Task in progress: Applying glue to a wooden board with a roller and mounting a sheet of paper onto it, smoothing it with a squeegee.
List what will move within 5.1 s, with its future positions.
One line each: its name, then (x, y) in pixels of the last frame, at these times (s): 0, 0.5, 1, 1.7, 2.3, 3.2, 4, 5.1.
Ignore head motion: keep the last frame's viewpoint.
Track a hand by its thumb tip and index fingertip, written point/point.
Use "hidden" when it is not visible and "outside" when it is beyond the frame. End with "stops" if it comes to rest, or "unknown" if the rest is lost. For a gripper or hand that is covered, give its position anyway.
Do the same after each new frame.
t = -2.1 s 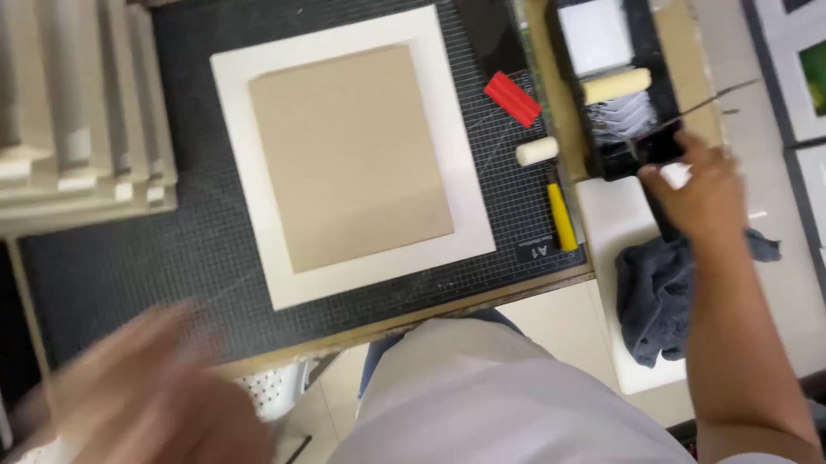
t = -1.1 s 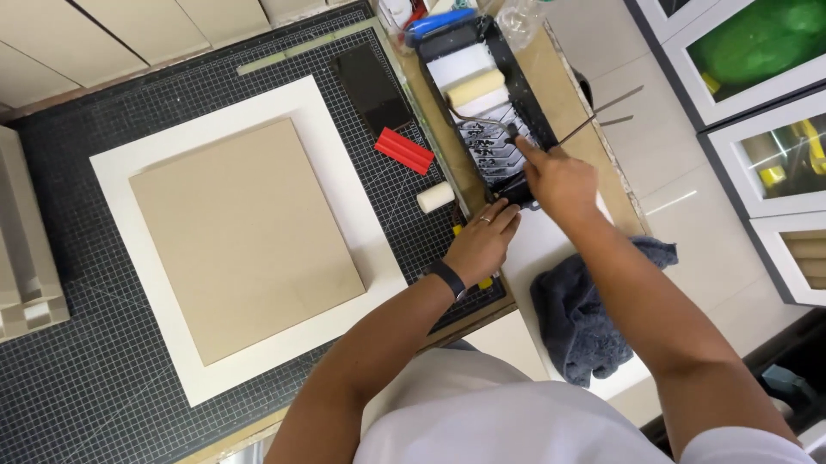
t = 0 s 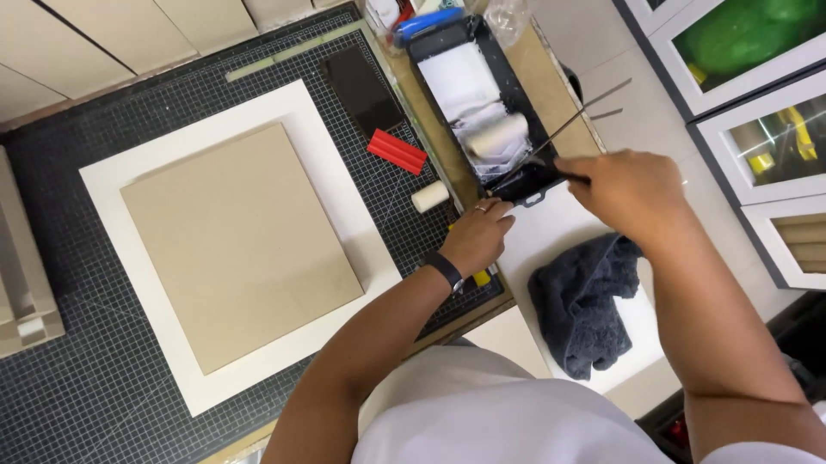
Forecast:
paint roller with cream sleeve and black handle: (497, 135) (487, 112) (486, 103) (486, 102) (492, 99) (490, 118) (271, 250) (216, 219)
black smartphone: (360, 90) (351, 68) (352, 62) outside outside hidden hidden hidden
left hand: (504, 232)/(514, 219) (399, 80)/(370, 54) (388, 82)/(312, 51) (428, 11)/outside (468, 26)/outside (418, 171)/(396, 147) (255, 373)/(195, 319) (242, 364)/(181, 324)
right hand: (576, 184)/(563, 171) (553, 185)/(542, 166) (558, 184)/(546, 164) (561, 195)/(548, 164) (556, 188)/(546, 159) (556, 178)/(544, 159) (358, 338)/(348, 311) (273, 310)/(272, 278)

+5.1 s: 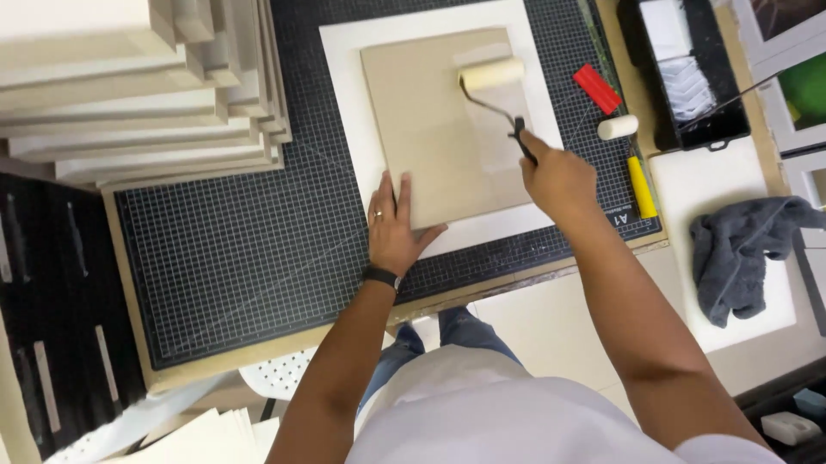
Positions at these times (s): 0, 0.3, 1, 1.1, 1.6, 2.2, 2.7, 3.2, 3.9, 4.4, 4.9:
paint roller with cream sleeve and black handle: (492, 75) (519, 163) (503, 36) (502, 35) (465, 44) (435, 82) (401, 71) (384, 56) (416, 180) (432, 217) (430, 209)
left hand: (446, 226)/(406, 175) (447, 227)/(407, 173) (445, 226)/(406, 173) (446, 227)/(406, 173) (444, 229)/(394, 175) (441, 230)/(386, 183) (439, 231)/(388, 185) (428, 229)/(391, 189) (429, 233)/(380, 192) (424, 261)/(374, 202) (424, 260)/(372, 202)
right hand: (528, 164)/(524, 140) (574, 256)/(566, 232) (525, 117)/(523, 92) (525, 117)/(521, 94) (488, 130)/(484, 101) (457, 174)/(456, 139) (423, 160)/(421, 126) (407, 144)/(404, 112) (451, 294)/(449, 251) (475, 332)/(469, 294) (478, 324)/(468, 285)

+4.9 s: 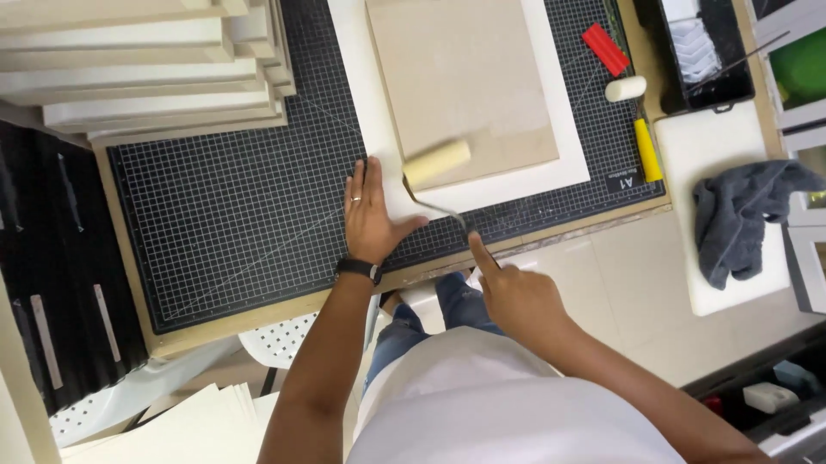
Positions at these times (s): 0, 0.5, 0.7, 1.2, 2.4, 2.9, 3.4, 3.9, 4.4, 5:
paint roller with cream sleeve and black handle: (438, 162) (513, 143) (480, 139) (514, 140) (550, 138) (549, 139) (585, 112) (559, 119) (533, 60) (531, 5)
left hand: (429, 220)/(375, 160) (430, 207)/(396, 162) (431, 200)/(401, 161) (424, 194)/(403, 163) (424, 201)/(399, 166) (429, 201)/(403, 166) (430, 203)/(404, 166) (446, 196)/(402, 143) stops
right hand: (486, 278)/(476, 241) (659, 159)/(625, 146) (608, 141)/(572, 133) (647, 126)/(609, 126) (687, 119)/(648, 114) (682, 127)/(650, 123) (726, 154)/(697, 129) (612, 223)/(602, 195) (566, 163)/(561, 132) (623, 66)/(605, 43)

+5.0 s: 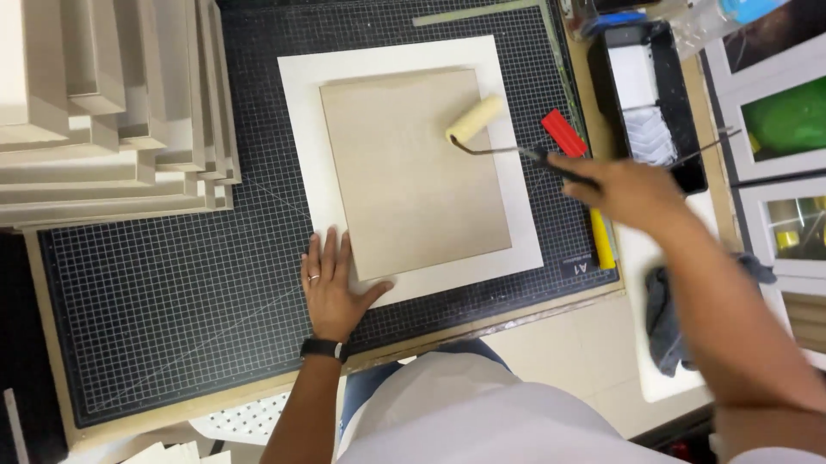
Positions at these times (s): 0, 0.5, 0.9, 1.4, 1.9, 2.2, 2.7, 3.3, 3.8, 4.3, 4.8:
paint roller with cream sleeve and black handle: (475, 120) (336, 93) (420, 91) (330, 94) (488, 74) (464, 66) (490, 237) (434, 246) (360, 134) (346, 100) (377, 274)
left hand: (393, 284)/(345, 234) (393, 280)/(343, 231) (391, 279)/(344, 231) (391, 279)/(344, 231) (391, 278)/(345, 230) (392, 279)/(345, 233) (382, 282)/(340, 234) (379, 286)/(337, 239) (376, 285)/(333, 239) (362, 297)/(330, 251) (367, 315)/(323, 253)
right hand: (560, 191)/(547, 161) (456, 87)/(426, 78) (543, 77)/(511, 67) (445, 77)/(417, 72) (620, 84)/(595, 61) (523, 163)/(517, 131) (534, 367)/(535, 333) (458, 376)/(460, 336) (370, 251)/(370, 208) (358, 206)/(356, 166) (402, 415)/(405, 370)

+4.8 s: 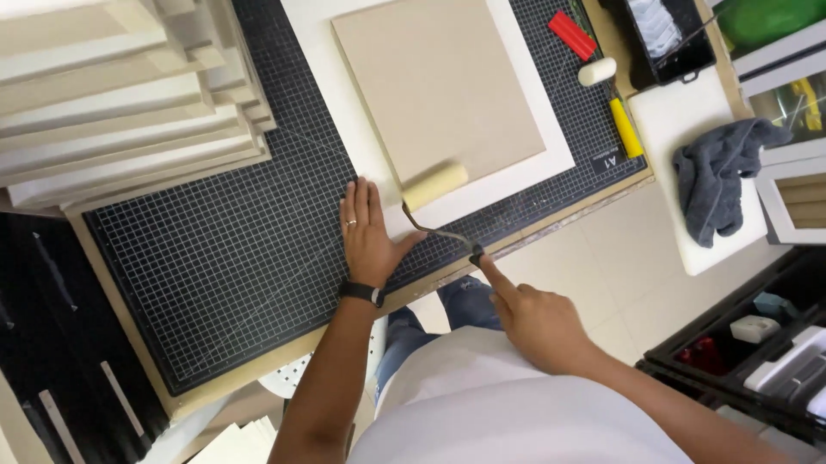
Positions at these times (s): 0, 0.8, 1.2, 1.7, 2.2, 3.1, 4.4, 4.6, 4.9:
paint roller with cream sleeve and black handle: (435, 187) (421, 182) (567, 125) (668, 7) (661, 18) stops
shallow cardboard box with white lining: (438, 94) (438, 94) (438, 94) (438, 94) (438, 94) (495, 9) outside outside (488, 4)
left hand: (430, 235)/(373, 184) (434, 235)/(379, 181) (440, 231)/(388, 179) (451, 224)/(395, 174) (409, 226)/(389, 179) (409, 81)/(388, 40) outside outside (391, 9)/outside
right hand: (496, 303)/(486, 267) (562, 159)/(530, 159) (728, 122)/(693, 111) (723, 94)/(725, 67) (649, 88)/(642, 72) outside outside outside outside

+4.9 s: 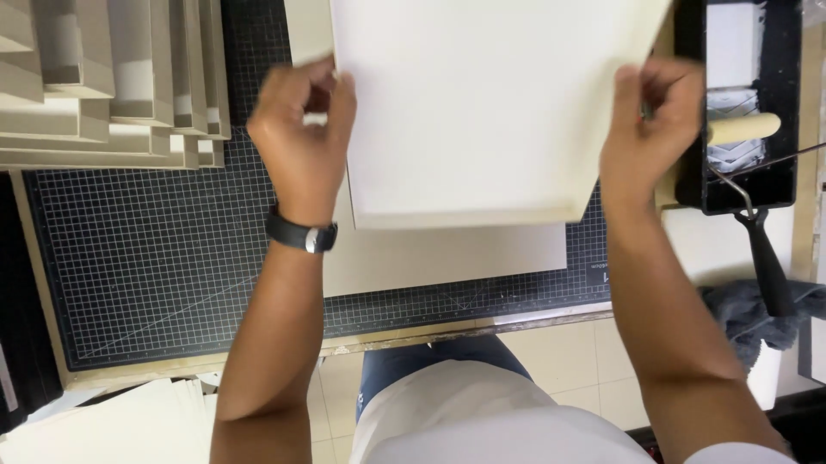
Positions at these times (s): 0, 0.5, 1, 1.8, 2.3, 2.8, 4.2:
shallow cardboard box with white lining: (480, 90) (447, 162) (439, 148) (435, 144) stops
left hand: (339, 75)/(340, 64) (355, 179)/(350, 171) (348, 164)/(344, 156) (347, 159)/(342, 152) (347, 158)/(342, 152) (348, 155)/(346, 151) (385, 268)/(342, 212)
right hand: (630, 67)/(638, 77) (542, 158)/(548, 157) (531, 145)/(535, 144) (527, 139)/(532, 139) (528, 138)/(532, 138) (529, 134)/(531, 135) (514, 247)/(543, 198)

